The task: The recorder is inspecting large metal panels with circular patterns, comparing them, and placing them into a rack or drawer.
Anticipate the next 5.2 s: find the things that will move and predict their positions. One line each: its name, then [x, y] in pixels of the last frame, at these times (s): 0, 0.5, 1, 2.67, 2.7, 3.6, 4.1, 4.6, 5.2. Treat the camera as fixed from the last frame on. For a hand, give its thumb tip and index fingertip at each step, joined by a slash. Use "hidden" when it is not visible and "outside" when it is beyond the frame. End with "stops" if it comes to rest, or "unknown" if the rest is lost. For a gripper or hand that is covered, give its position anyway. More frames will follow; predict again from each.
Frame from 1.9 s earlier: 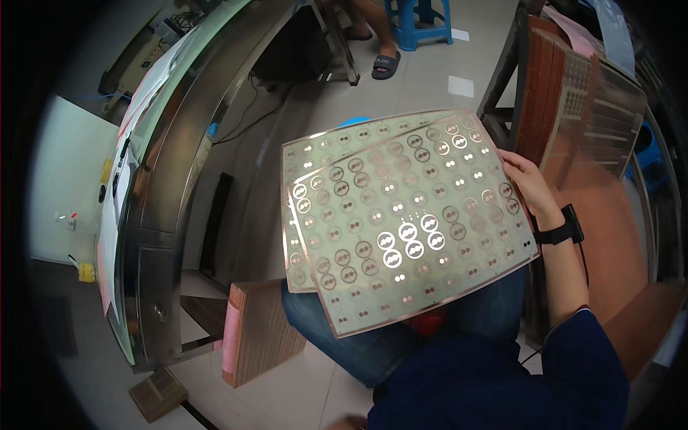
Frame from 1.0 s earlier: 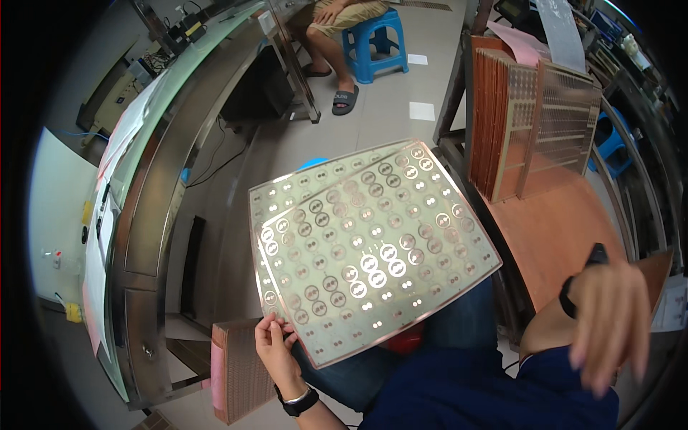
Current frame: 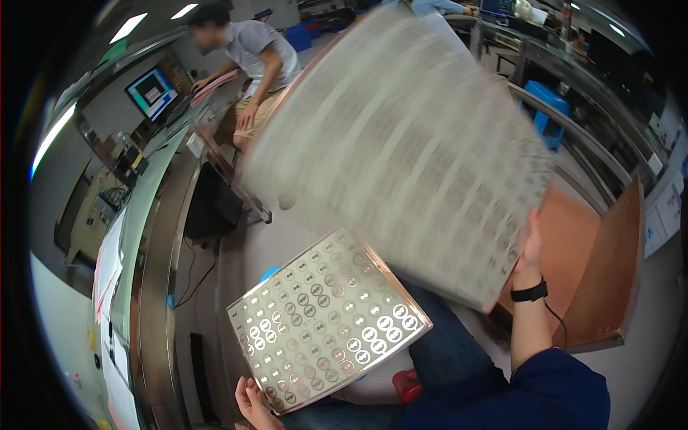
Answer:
green panel with copper circles: [409, 156] [546, 213] [478, 169] [478, 169] [478, 169] [478, 169] [478, 169] [478, 169] hidden
green panel with copper circles: [323, 320] [330, 310] [329, 316] [329, 350] [332, 348] [323, 337] [337, 350] [328, 334] [405, 203]
left hand: [248, 387]/[243, 378] [260, 380]/[252, 373] [260, 381]/[259, 375] [256, 400]/[252, 384] [258, 401]/[257, 382] [270, 411]/[271, 395] [264, 403]/[254, 396] [267, 401]/[258, 385] [271, 394]/[265, 382]
right hand: [529, 209]/[515, 200] [517, 234]/[512, 237] [440, 227]/[439, 213] [432, 234]/[412, 229] [431, 237]/[412, 232] [431, 246]/[411, 239] [439, 231]/[436, 231] [443, 236]/[442, 233] [526, 208]/[506, 199]

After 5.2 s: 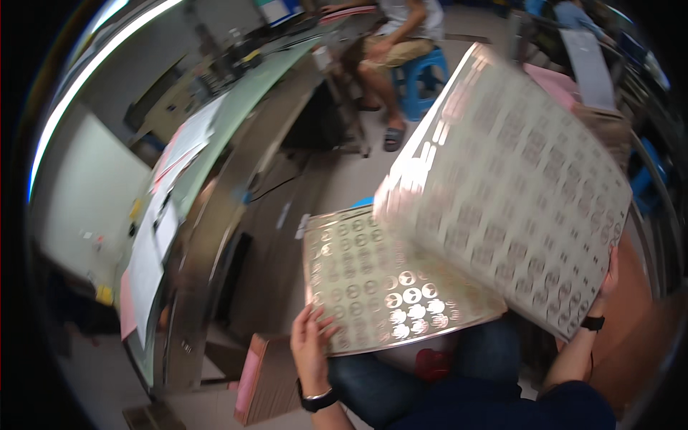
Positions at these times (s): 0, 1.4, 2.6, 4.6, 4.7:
green panel with copper circles: [516, 191] [586, 193] stops
green panel with copper circles: [387, 285] [416, 264] [403, 275] [399, 227] [400, 230]
left hand: [313, 321]/[310, 307] [340, 326]/[327, 308] [325, 332]/[330, 315] [343, 333]/[351, 312] [342, 332]/[351, 313]
right hand: [610, 248]/[599, 231] [504, 249]/[500, 247] [522, 248]/[505, 239] [487, 270]/[473, 245] [492, 268]/[478, 244]

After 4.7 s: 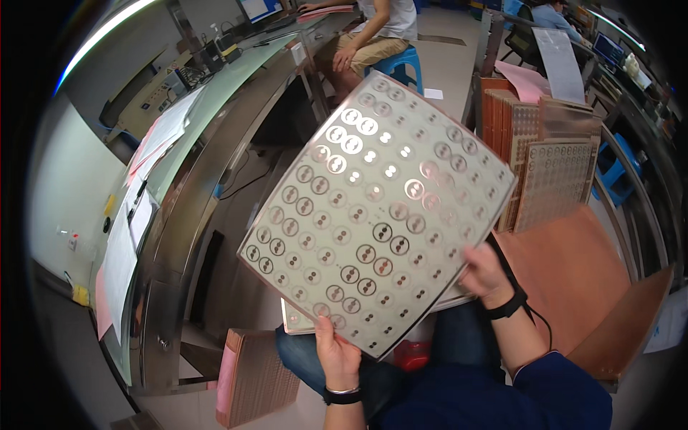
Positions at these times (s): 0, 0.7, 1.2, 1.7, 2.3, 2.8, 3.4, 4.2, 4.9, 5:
green panel with copper circles: [373, 213] [380, 256] [397, 281] [410, 266] [527, 143] [588, 248] [557, 179] stops
green panel with copper circles: hidden hidden hidden hidden [379, 252] [377, 252] [372, 255] [370, 252] [367, 228] [361, 227]
left hand: [319, 318]/[327, 299] [272, 334]/[279, 324] [285, 316]/[281, 307] [290, 324]/[284, 309] [278, 307]/[275, 293] [284, 309]/[284, 298] [268, 315]/[267, 305] [274, 307]/[276, 297] [298, 305]/[303, 279] [308, 298]/[309, 276]
right hand: [466, 248]/[450, 227] [495, 239]/[484, 223] [508, 225]/[505, 219] [515, 225]/[509, 208] [584, 240]/[579, 226] [548, 250]/[543, 252] [513, 216]/[532, 210] [445, 242]/[447, 217] [478, 242]/[467, 227] [471, 255]/[457, 237]

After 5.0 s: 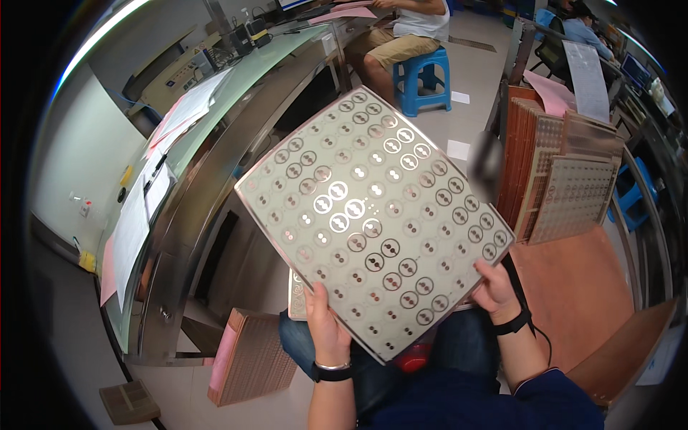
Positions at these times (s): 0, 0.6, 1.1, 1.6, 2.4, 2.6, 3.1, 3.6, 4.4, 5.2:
green panel with copper circles: [374, 220] [399, 253] [428, 318] [393, 293] [380, 243] [381, 244] [363, 215] [399, 265] [466, 215] [576, 197]
green panel with copper circles: hidden hidden hidden hidden hidden hidden hidden hidden [344, 289] [389, 248]
left hand: [313, 284]/[317, 263] [289, 290]/[304, 267] [299, 283]/[284, 269] [301, 286]/[300, 265] [292, 306]/[294, 290] [289, 309]/[291, 293] [259, 311]/[260, 298] [288, 296]/[287, 283] [295, 290]/[288, 266] [285, 289]/[284, 278]
right hand: [480, 260]/[467, 240] [504, 231]/[486, 219] [512, 207]/[514, 202] [482, 229]/[464, 225] [537, 226]/[517, 223] [516, 240]/[505, 232] [524, 223]/[517, 206] [516, 216]/[513, 207] [566, 239]/[555, 228] [549, 236]/[564, 235]

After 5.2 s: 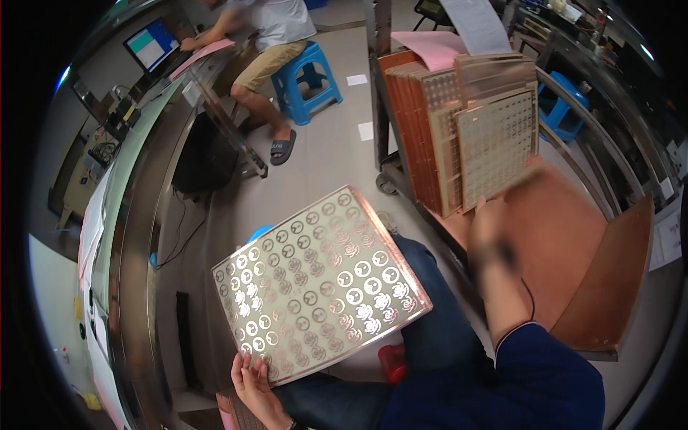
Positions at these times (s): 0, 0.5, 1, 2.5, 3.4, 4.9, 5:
green panel with copper circles: [317, 285] [295, 298] [296, 304] [282, 339] [261, 334] [286, 334] [299, 335]
left hand: [242, 369]/[237, 356] [245, 362]/[243, 355] [243, 367]/[239, 353] [240, 367]/[225, 355] [245, 392]/[246, 378] [252, 389]/[244, 379] [252, 385]/[243, 375]
right hand: [483, 195]/[500, 186] [372, 261]/[368, 232] [429, 211]/[413, 198] [400, 218]/[376, 198] [427, 223]/[406, 214] [435, 234]/[417, 209] [435, 242]/[415, 224]

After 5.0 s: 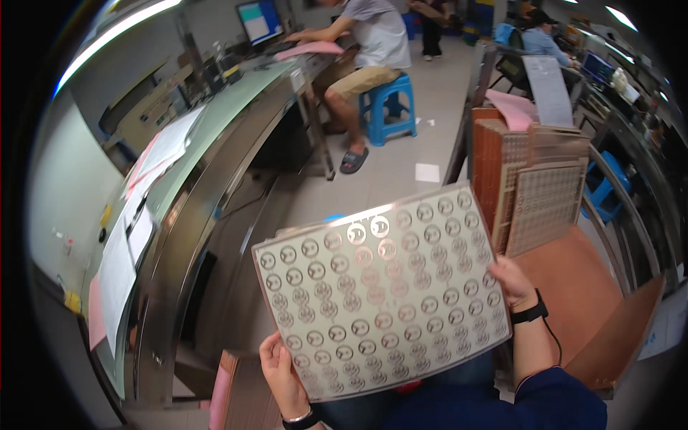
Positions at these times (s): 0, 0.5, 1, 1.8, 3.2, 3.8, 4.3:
green panel with copper circles: [384, 292] [549, 168] [574, 265] [545, 200] stops
green panel with copper circles: hidden [365, 281] [368, 280] [364, 284] [385, 286] [352, 277] [374, 288]
left hand: [283, 347]/[277, 335] [261, 336]/[261, 325] [271, 337]/[269, 327] [266, 339]/[266, 331] [261, 341]/[272, 319] [309, 347]/[308, 329] [306, 348]/[316, 331]
right hand: [490, 261]/[475, 246] [577, 253]/[571, 238] [545, 273]/[542, 272] [505, 235]/[523, 225] [482, 257]/[471, 249] [484, 259]/[466, 252] [462, 274]/[443, 269]

